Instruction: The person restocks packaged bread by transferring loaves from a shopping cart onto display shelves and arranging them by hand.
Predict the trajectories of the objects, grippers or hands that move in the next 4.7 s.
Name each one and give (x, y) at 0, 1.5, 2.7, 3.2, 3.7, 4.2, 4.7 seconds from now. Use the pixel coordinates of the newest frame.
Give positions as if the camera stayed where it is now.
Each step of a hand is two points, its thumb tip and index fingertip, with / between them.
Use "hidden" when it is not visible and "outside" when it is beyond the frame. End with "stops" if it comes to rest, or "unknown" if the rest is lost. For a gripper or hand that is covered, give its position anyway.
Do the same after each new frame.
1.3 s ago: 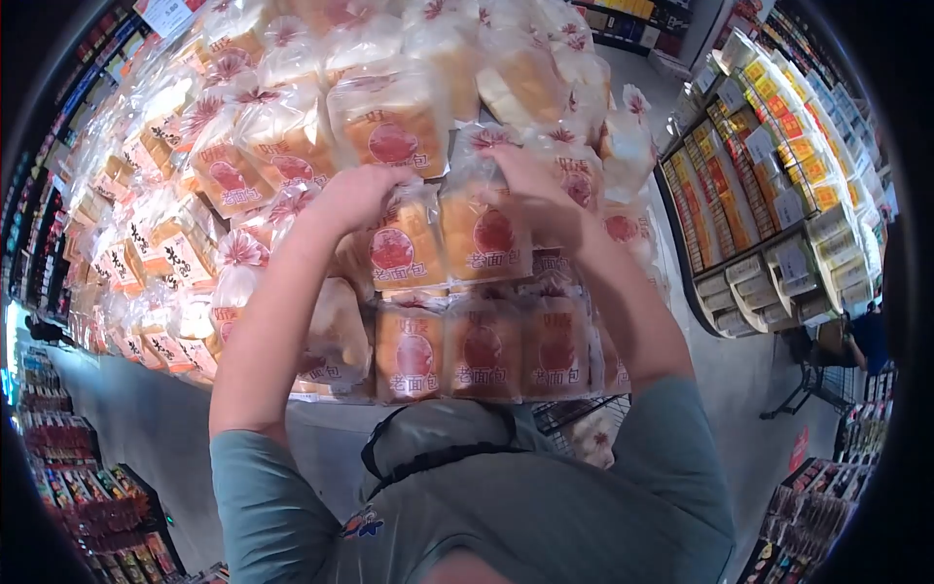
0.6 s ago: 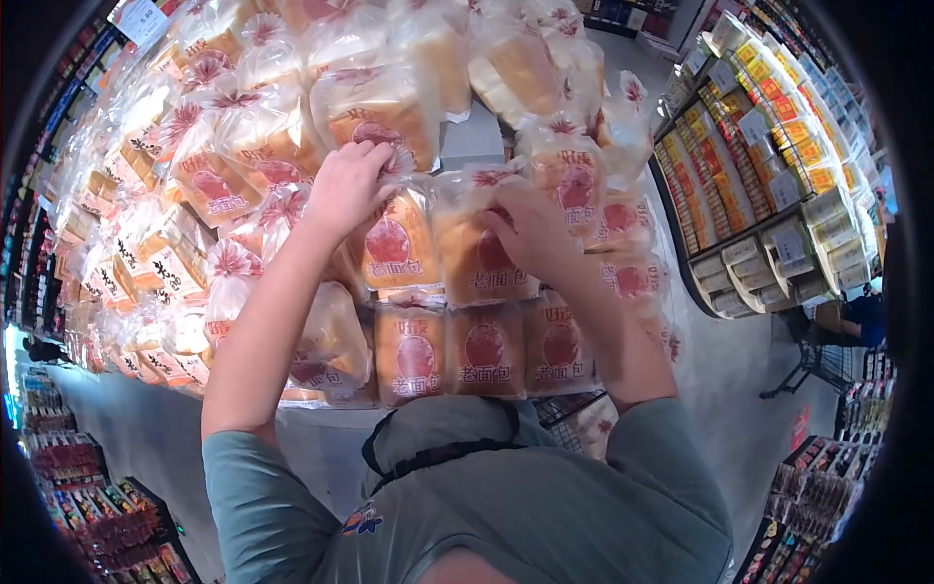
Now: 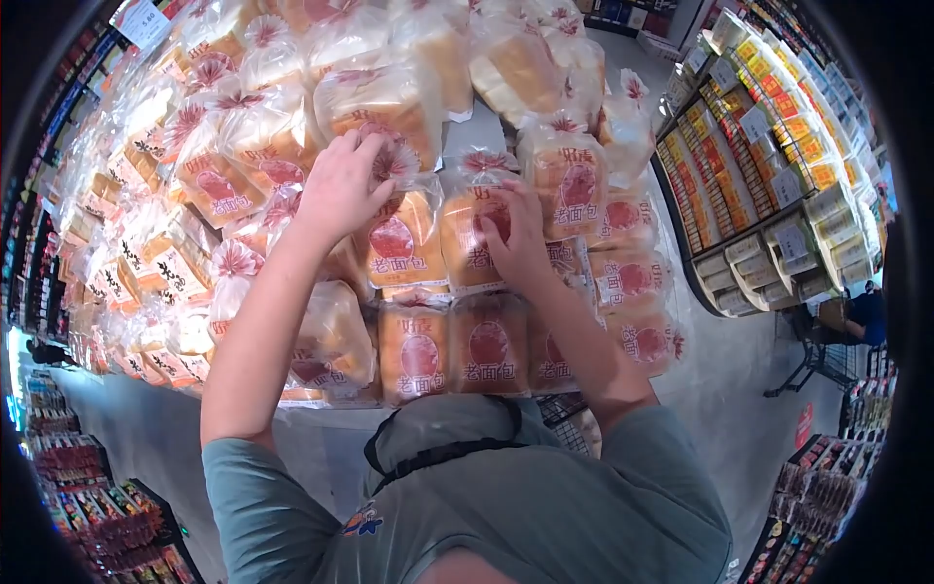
bagged bread loaf with red label: (482, 238) (488, 228) (488, 228) (489, 230) (493, 254) (483, 257) (479, 251)
bagged bread loaf with red label: hidden (597, 451) (588, 407) (600, 431) (638, 452) (669, 319) (522, 90)
left hand: (387, 183)/(385, 147) (466, 516)/(484, 497) (530, 311)/(523, 288) (488, 164)/(490, 143) (508, 180)/(508, 170) (494, 195)/(502, 183) (484, 206)/(496, 192)
right hand: (489, 226)/(497, 196) (635, 462)/(645, 455) (592, 422)/(594, 423) (617, 443)/(624, 442) (687, 478)/(695, 466) (784, 336)/(794, 305) outside/(607, 2)

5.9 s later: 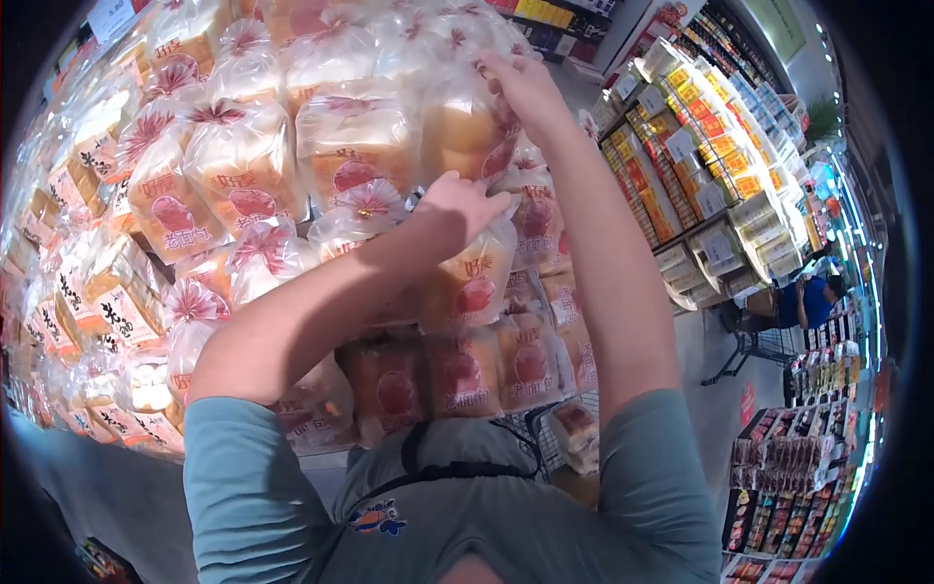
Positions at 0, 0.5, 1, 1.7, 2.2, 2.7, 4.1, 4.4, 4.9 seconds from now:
bagged bread loaf with red label: (467, 128) (483, 141) (483, 141) (483, 141) (483, 141) (538, 141) (444, 131) (449, 135) (461, 140)
bagged bread loaf with red label: (534, 216) (534, 216) (534, 216) (534, 216) (534, 216) (530, 237) (543, 256) (510, 228) (514, 226)
left hand: (479, 214)/(492, 207) (499, 237)/(513, 216) (515, 307)/(519, 302) (526, 271)/(525, 268) (541, 287)/(536, 282) (585, 195)/(590, 179) (429, 67)/(427, 25) (435, 68)/(442, 21) (449, 79)/(442, 61)
right hand: (483, 62)/(488, 77) (527, 282)/(538, 262) (532, 432)/(539, 420) (543, 489)/(545, 480) (579, 431)/(581, 424) (567, 245)/(577, 237) (584, 252)/(578, 256) (534, 241)/(546, 231) (547, 218)/(557, 202)

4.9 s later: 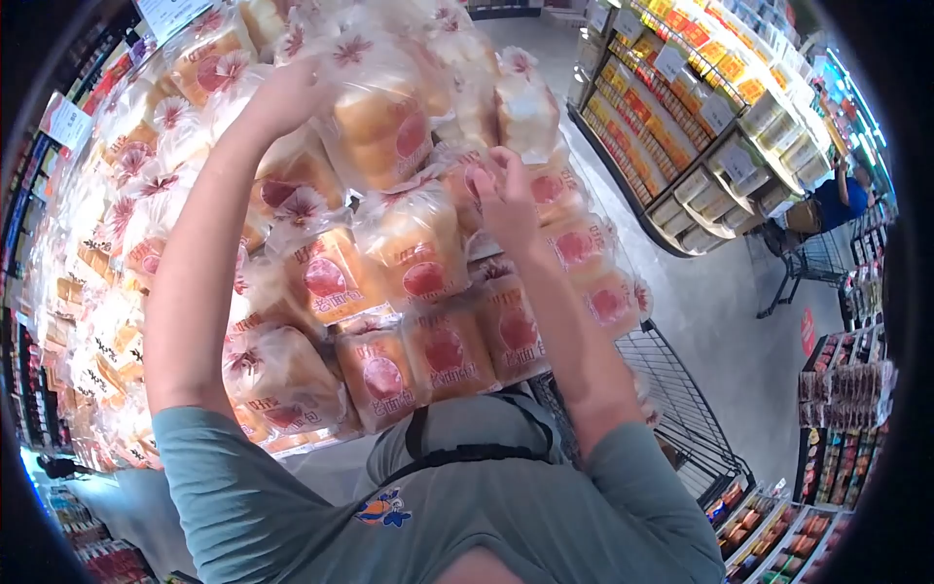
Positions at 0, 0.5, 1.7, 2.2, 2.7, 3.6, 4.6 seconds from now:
bagged bread loaf with red label: (470, 190) (469, 200) (487, 207) stops
bagged bread loaf with red label: (653, 467) (653, 467) (653, 467) (653, 467) (653, 467) (637, 463) (679, 514)
left hand: (324, 80)/(321, 64) (314, 76)/(324, 78) (238, 126)/(235, 71) (239, 250)/(210, 162) (626, 582)/(654, 543) (434, 502)/(434, 488) (464, 474)/(465, 464)
right hand: (482, 173)/(493, 153) (448, 125)/(446, 123) (606, 341)/(620, 328) (633, 467)/(640, 462) (630, 508)/(632, 504) (643, 467)/(661, 460) (698, 519)/(695, 514)

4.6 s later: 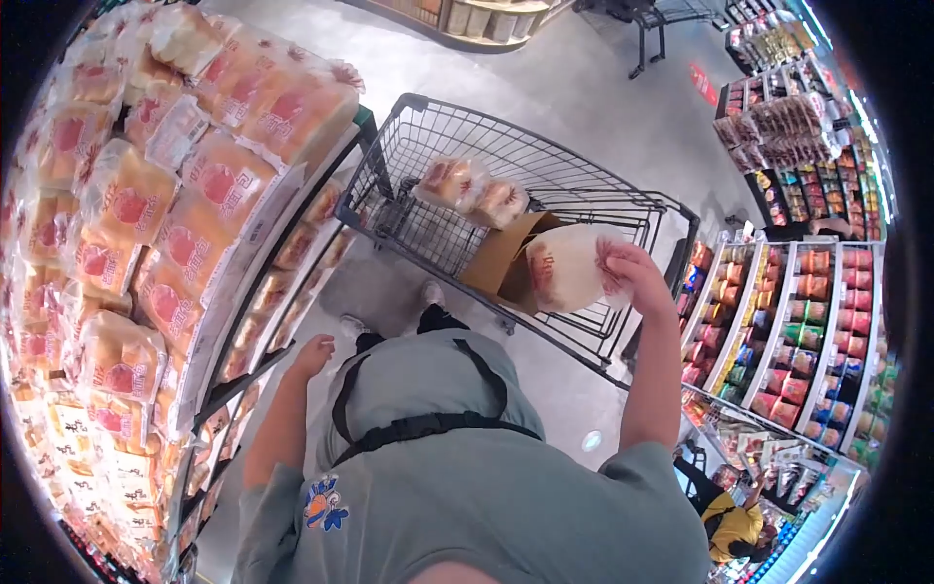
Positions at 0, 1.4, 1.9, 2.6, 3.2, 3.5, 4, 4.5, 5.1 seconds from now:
bagged bread loaf with red label: (574, 269) (140, 315) stops
bagged bread loaf with red label: (451, 182) (451, 182) (451, 182) (451, 182) (457, 184) (454, 184) (441, 195) (193, 244) (172, 235)
left hand: (330, 350)/(332, 340) (170, 372)/(181, 354) (197, 357)/(206, 352) (324, 358)/(323, 351) (343, 414)/(343, 407) (339, 416)/(341, 416) (319, 358)/(319, 352) (294, 295)/(287, 279) (185, 281)/(194, 274)
right hand: (609, 263)/(603, 259) (154, 325)/(152, 278) (188, 343)/(173, 301) (468, 213)/(474, 199) (452, 186)/(475, 182) (471, 189)/(478, 186) (456, 173)/(460, 169) (151, 192)/(146, 194) (136, 218)/(134, 180)

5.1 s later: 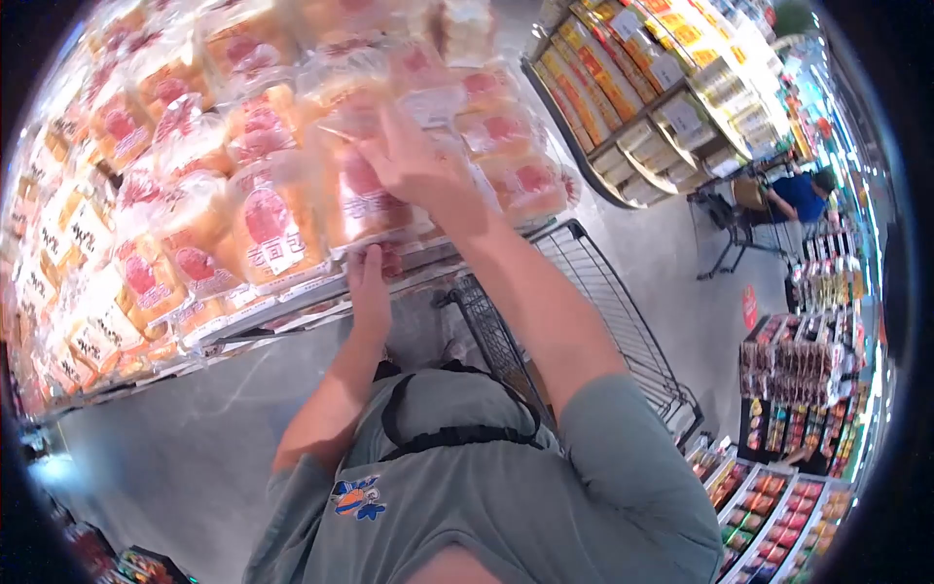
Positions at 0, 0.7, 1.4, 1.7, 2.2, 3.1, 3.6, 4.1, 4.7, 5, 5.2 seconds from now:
bagged bread loaf with red label: (567, 337) (564, 335) (560, 331) (566, 325) (612, 303) (449, 153) stops
left hand: (371, 247)/(377, 247) (346, 389)/(344, 386) (406, 403)/(398, 395) (399, 397)/(391, 392) (481, 348)/(476, 336) (466, 214)/(480, 218) (417, 257)/(425, 260) (316, 280)/(313, 282) (287, 242)/(236, 238) (297, 249)/(235, 252) (281, 249)/(239, 254)
right hand: (367, 150)/(385, 115) (575, 345)/(580, 350) (571, 334)/(574, 332) (585, 329)/(587, 327) (661, 306)/(658, 303) (468, 114)/(470, 89) (576, 309)/(586, 294) (554, 334)/(560, 323) (547, 353)/(561, 331) (503, 306)/(513, 283) (404, 174)/(410, 146)

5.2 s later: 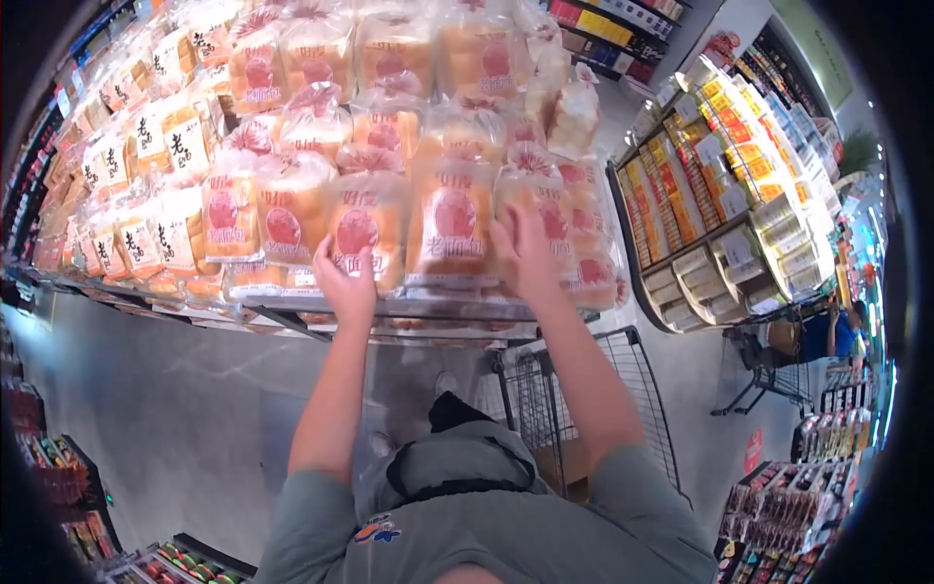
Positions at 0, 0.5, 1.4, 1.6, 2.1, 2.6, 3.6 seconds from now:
bagged bread loaf with red label: (365, 234) (363, 223) (366, 211) stops
bagged bread loaf with red label: (537, 226) (537, 226) (544, 227) (554, 212) (543, 198) (541, 205) (541, 205)
left hand: (367, 251)/(327, 239) (330, 251)/(333, 250) (456, 270)/(445, 259) (454, 263)/(444, 254) (454, 265)/(444, 254) (444, 290)/(440, 280) outside
right hand: (498, 229)/(509, 208) (459, 167)/(461, 163) (569, 168)/(565, 172) (583, 160)/(577, 163) (568, 146)/(571, 138) (560, 214)/(578, 196) (516, 474)/(515, 455)

